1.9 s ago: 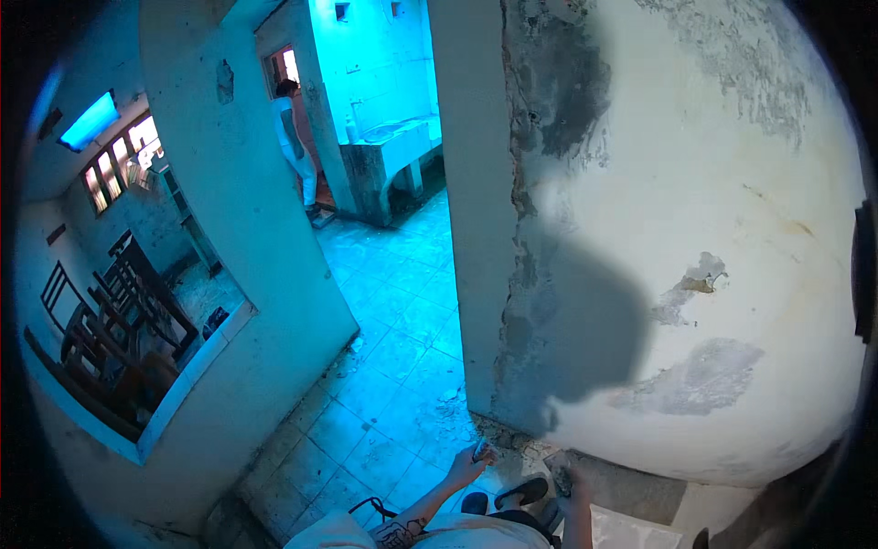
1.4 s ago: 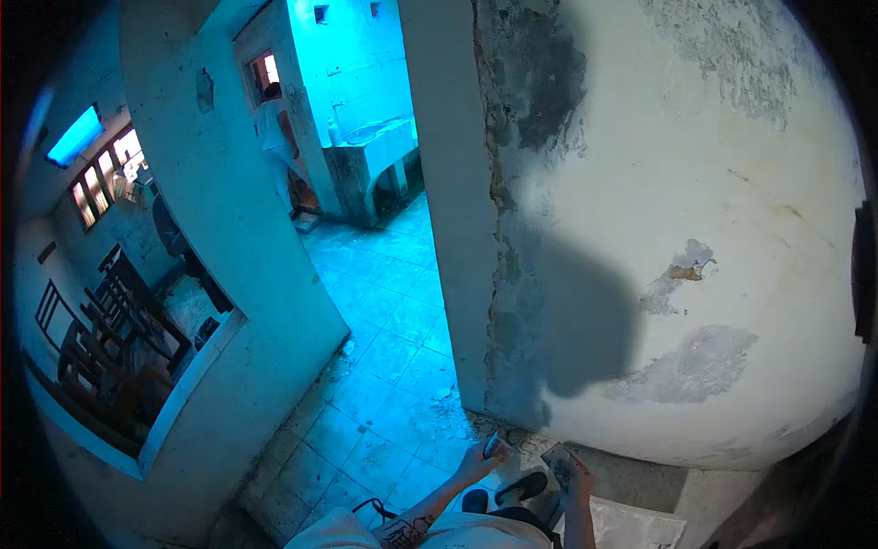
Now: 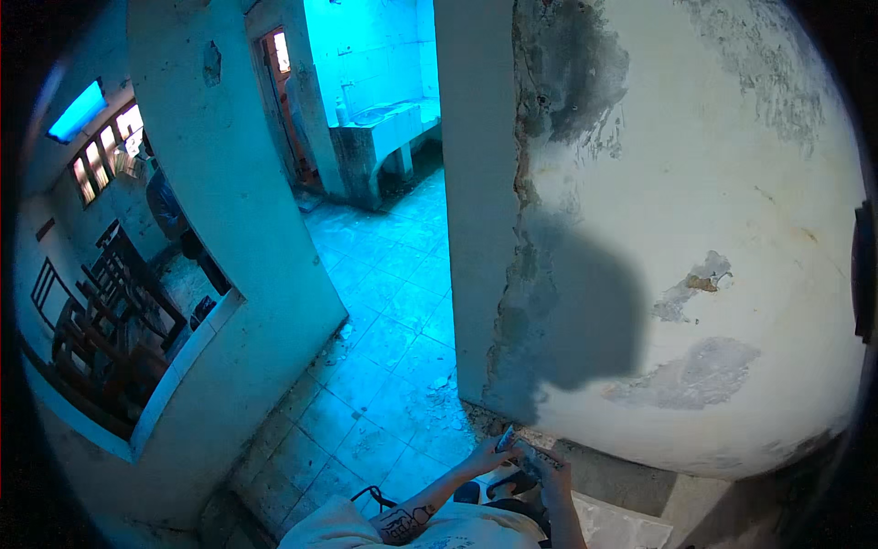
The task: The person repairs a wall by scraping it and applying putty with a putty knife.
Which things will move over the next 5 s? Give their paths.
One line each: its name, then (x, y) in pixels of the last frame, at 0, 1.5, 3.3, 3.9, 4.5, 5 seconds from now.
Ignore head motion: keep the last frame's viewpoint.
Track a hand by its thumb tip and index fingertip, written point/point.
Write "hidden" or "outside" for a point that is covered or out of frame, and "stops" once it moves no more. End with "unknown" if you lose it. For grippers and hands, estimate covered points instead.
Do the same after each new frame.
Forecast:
metal putty knife with dark handle: (536, 460) (560, 449) (546, 444) (542, 460) (550, 460) (598, 436)
putty knife with blue handle: (505, 438) (523, 430) (519, 435) (515, 436) (533, 441) (587, 419)
left hand: (521, 453)/(519, 451) (514, 429)/(532, 426) (515, 435)/(515, 433) (529, 445)/(525, 442) (544, 452)/(543, 447) (596, 424)/(594, 417)
right hand: (533, 460)/(534, 450) (575, 433)/(531, 420) (574, 443)/(551, 433) (547, 461)/(543, 448) (554, 462)/(556, 451) (603, 439)/(598, 436)

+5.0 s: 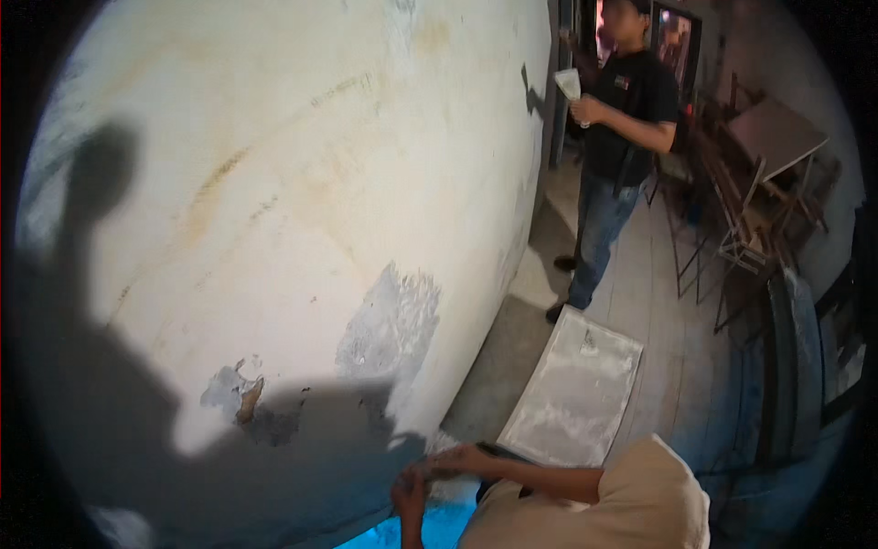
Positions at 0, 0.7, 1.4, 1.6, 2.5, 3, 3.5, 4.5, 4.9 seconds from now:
metal putty knife with dark handle: (434, 467) (437, 347) (437, 357) (441, 354) (438, 349) (441, 343) (438, 341) (442, 320) (446, 310)
right hand: (438, 465)/(434, 463) (436, 348)/(438, 344) (438, 352)/(441, 347) (440, 351)/(443, 349) (439, 346)/(442, 342) (442, 340)/(444, 335) (440, 333)/(442, 328) (442, 319)/(444, 312) (447, 313)/(447, 307)

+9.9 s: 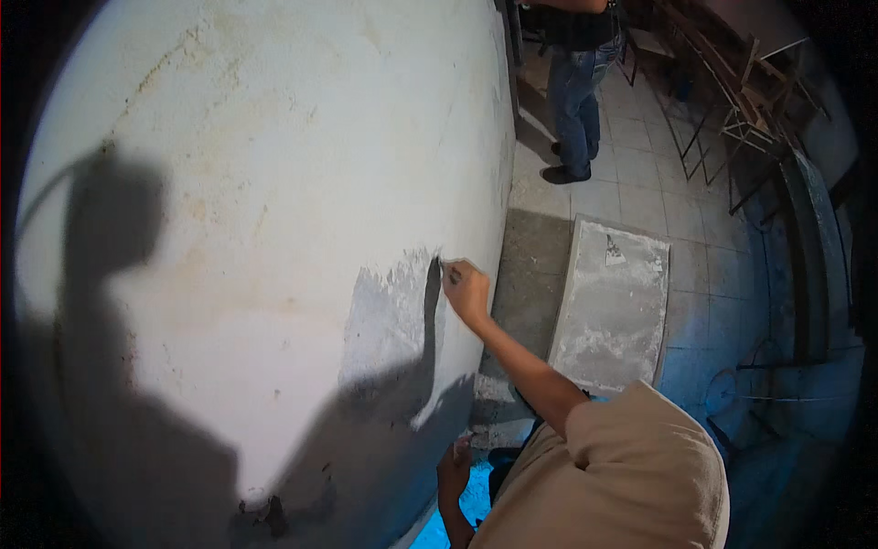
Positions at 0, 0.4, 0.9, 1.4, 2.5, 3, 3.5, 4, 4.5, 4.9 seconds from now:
metal putty knife with dark handle: (449, 272) (456, 258) (454, 266) (450, 268) (451, 269) (458, 261) (455, 269) (468, 252) (455, 276) (450, 279)
putty knife with blue handle: (461, 446) (461, 451) (464, 435) (458, 439) (432, 459) (423, 434) (436, 424) (428, 439) (429, 452) (425, 450)
left hand: (468, 447)/(466, 440) (468, 451)/(466, 444) (472, 435)/(471, 428) (464, 437)/(463, 427) (446, 451)/(442, 443) (439, 426)/(435, 415) (448, 419)/(447, 413) (442, 432)/(439, 424) (443, 445)/(440, 436) (440, 442)/(438, 436)
right hand: (448, 268)/(448, 261) (454, 261)/(455, 255) (450, 267)/(453, 263) (449, 269)/(451, 264) (449, 271)/(451, 256) (459, 263)/(458, 249) (455, 273)/(455, 257) (465, 252)/(471, 243) (457, 281)/(461, 270) (450, 284)/(452, 273)

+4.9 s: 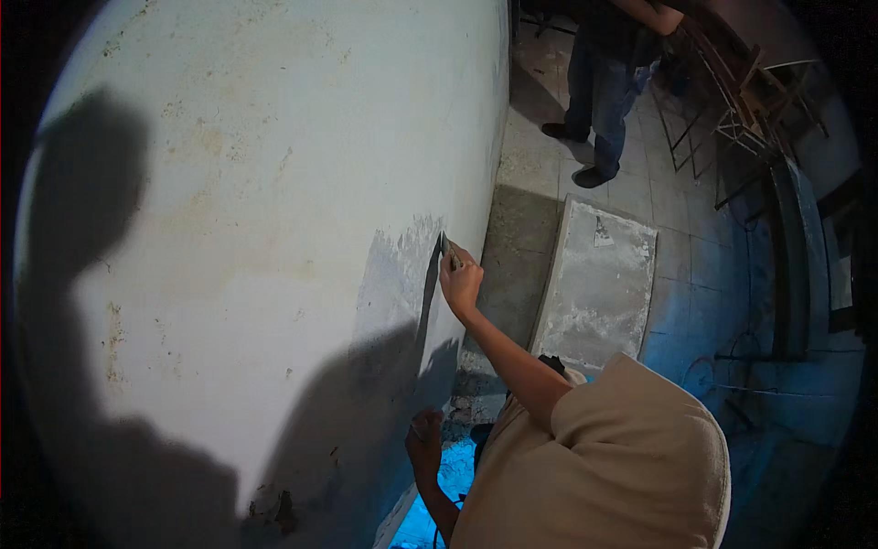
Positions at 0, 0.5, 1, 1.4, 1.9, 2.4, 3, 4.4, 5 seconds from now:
metal putty knife with dark handle: (449, 250) (451, 261) (449, 259) (450, 245) (471, 233) (453, 232) (456, 242) (454, 217) (454, 207)
putty knife with blue handle: (421, 427) (428, 433) (423, 429) (426, 413) (425, 405) (433, 422) (430, 411) (440, 422) (434, 424)
left hand: (437, 419)/(433, 412) (441, 425)/(438, 417) (440, 421)/(436, 412) (443, 407)/(439, 400) (440, 397)/(438, 391) (443, 415)/(442, 409) (443, 406)/(440, 398) (453, 411)/(451, 405) (447, 418)/(444, 409)
right hand: (449, 255)/(451, 244) (451, 263)/(453, 252) (452, 260)/(453, 258) (452, 248)/(453, 251) (465, 235)/(469, 236) (455, 232)/(455, 227) (458, 241)/(457, 227) (457, 217)/(454, 200) (455, 219)/(452, 203)

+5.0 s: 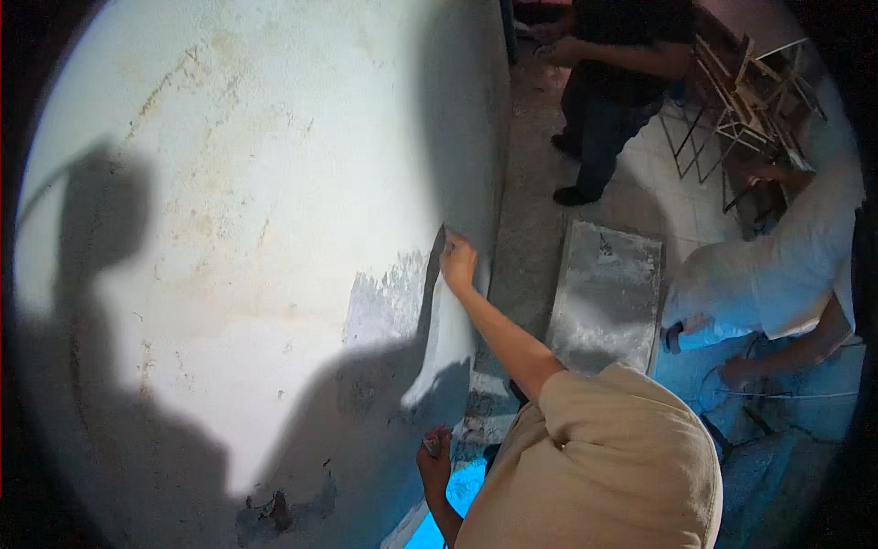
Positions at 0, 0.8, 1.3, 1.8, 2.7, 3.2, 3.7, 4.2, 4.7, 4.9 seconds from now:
metal putty knife with dark handle: (449, 239) (448, 251) (445, 259) (451, 254) (449, 265) (459, 253) (454, 241) (447, 255) stops
putty knife with blue handle: (434, 443) hidden hidden hidden (447, 466) (439, 458) (439, 449) (441, 433) (450, 447) (451, 445)
left hand: (446, 438)/(443, 430) (447, 410)/(446, 402) (444, 416)/(442, 408) (456, 438)/(455, 429) (460, 457)/(456, 451) (452, 452)/(448, 442) (450, 441)/(446, 435) (453, 423)/(451, 417) (461, 441)/(460, 433) (458, 440)/(457, 434)
right hand: (450, 251)/(447, 235) (446, 254)/(447, 251) (445, 264)/(442, 253) (451, 259)/(448, 253) (452, 268)/(449, 256) (454, 257)/(454, 249) (453, 242)/(452, 234) (451, 256)/(450, 245) stops

